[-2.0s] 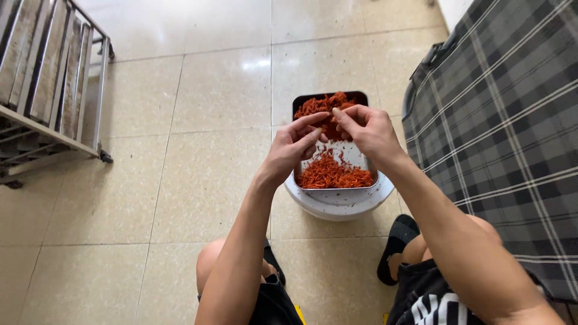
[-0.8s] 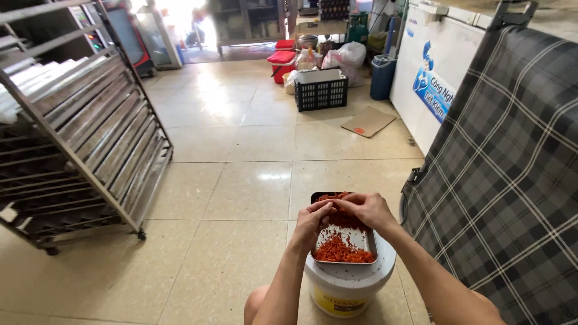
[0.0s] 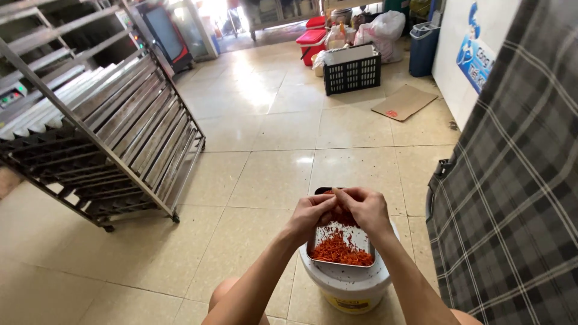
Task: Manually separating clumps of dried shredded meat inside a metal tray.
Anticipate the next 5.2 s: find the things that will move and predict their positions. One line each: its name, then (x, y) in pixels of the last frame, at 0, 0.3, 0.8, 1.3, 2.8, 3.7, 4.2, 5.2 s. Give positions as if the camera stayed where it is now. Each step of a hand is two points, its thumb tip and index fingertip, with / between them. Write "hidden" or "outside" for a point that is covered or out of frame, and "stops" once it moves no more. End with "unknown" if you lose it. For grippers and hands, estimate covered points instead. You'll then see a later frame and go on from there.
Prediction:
left hand: (333, 198)/(340, 201) (330, 200)/(337, 202) (327, 204)/(333, 207) (334, 196)/(340, 196) (326, 194)/(331, 195) (328, 199)/(333, 200) (321, 196)/(327, 197) (319, 201)/(331, 211)
right hand: (337, 191)/(338, 196) (336, 195)/(337, 199) (334, 199)/(332, 204) (339, 192)/(342, 195) (340, 200)/(341, 197) (338, 199)/(338, 202) (334, 199)/(337, 203) (334, 206)/(338, 206)

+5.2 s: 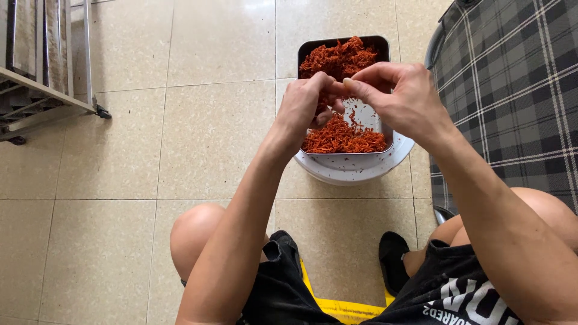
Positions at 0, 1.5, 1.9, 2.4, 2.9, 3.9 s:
small clump of red shredded dried meat: (340, 87) (323, 68) (343, 73) (338, 77) (330, 79) (340, 73)
left hand: (326, 80)/(344, 93) (317, 60)/(325, 81) (331, 63)/(339, 87) (331, 61)/(333, 85) (324, 61)/(326, 86) (337, 63)/(342, 86)
right hand: (353, 85)/(355, 83) (367, 62)/(370, 73) (355, 69)/(347, 80) (347, 76)/(350, 82) (358, 78)/(356, 75) (347, 79)/(344, 69)

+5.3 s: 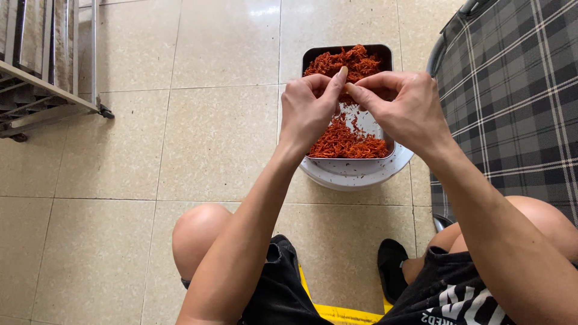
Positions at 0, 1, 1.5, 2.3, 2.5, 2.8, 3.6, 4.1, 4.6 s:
small clump of red shredded dried meat: (346, 84) (352, 81) (347, 81) (354, 82) (354, 83) (341, 84) (339, 96) (332, 106) (350, 79)
left hand: (345, 71)/(343, 93) (344, 74)/(347, 87) (341, 70)/(345, 89) (351, 85)/(354, 82) (354, 88)/(356, 86) (335, 85)/(337, 86) (324, 66)/(349, 91) (322, 58)/(354, 76) (344, 78)/(357, 89)
right hand: (354, 91)/(356, 88) (363, 84)/(360, 81) (361, 87)/(358, 83) (362, 83)/(362, 81) (359, 83)/(360, 86) (368, 75)/(366, 82) (357, 94)/(355, 83) (343, 105)/(343, 96) (358, 78)/(358, 80)

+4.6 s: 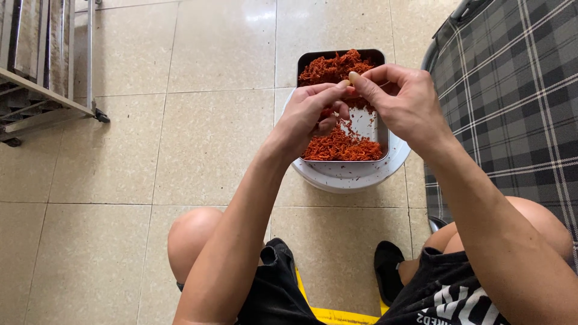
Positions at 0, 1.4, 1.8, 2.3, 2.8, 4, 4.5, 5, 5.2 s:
small clump of red shredded dried meat: (348, 84) (352, 84) (350, 86) (338, 94) (342, 108) (349, 68) (352, 81) (355, 83) (349, 80)
left hand: (342, 83)/(355, 93) (351, 92)/(358, 89) (349, 88)/(350, 86) (328, 96)/(329, 103) (332, 112)/(326, 114) (329, 62)/(334, 87) (345, 85)/(347, 80) (348, 93)/(351, 85) (344, 88)/(345, 82)
right hand: (356, 83)/(356, 85) (357, 82)/(357, 88) (356, 84)/(356, 93) (357, 87)/(363, 92) (359, 109)/(358, 105) (361, 70)/(356, 75) (359, 77)/(360, 81) stops

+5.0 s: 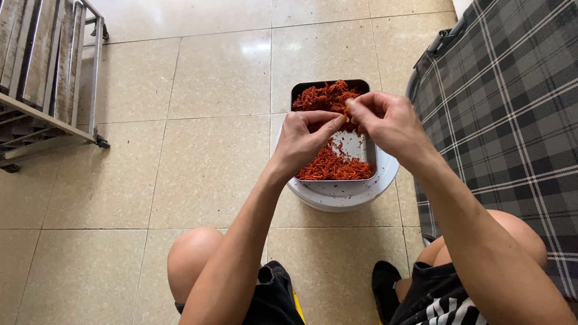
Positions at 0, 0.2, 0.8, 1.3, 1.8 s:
left hand: (341, 122)/(344, 115) (338, 118)/(339, 112) (339, 119)/(342, 112) (328, 113)/(329, 111) (341, 130)/(333, 131)
right hand: (351, 107)/(351, 112) (350, 108)/(350, 111) (344, 111)/(345, 115) (352, 105)/(346, 112) (347, 120)/(353, 123)

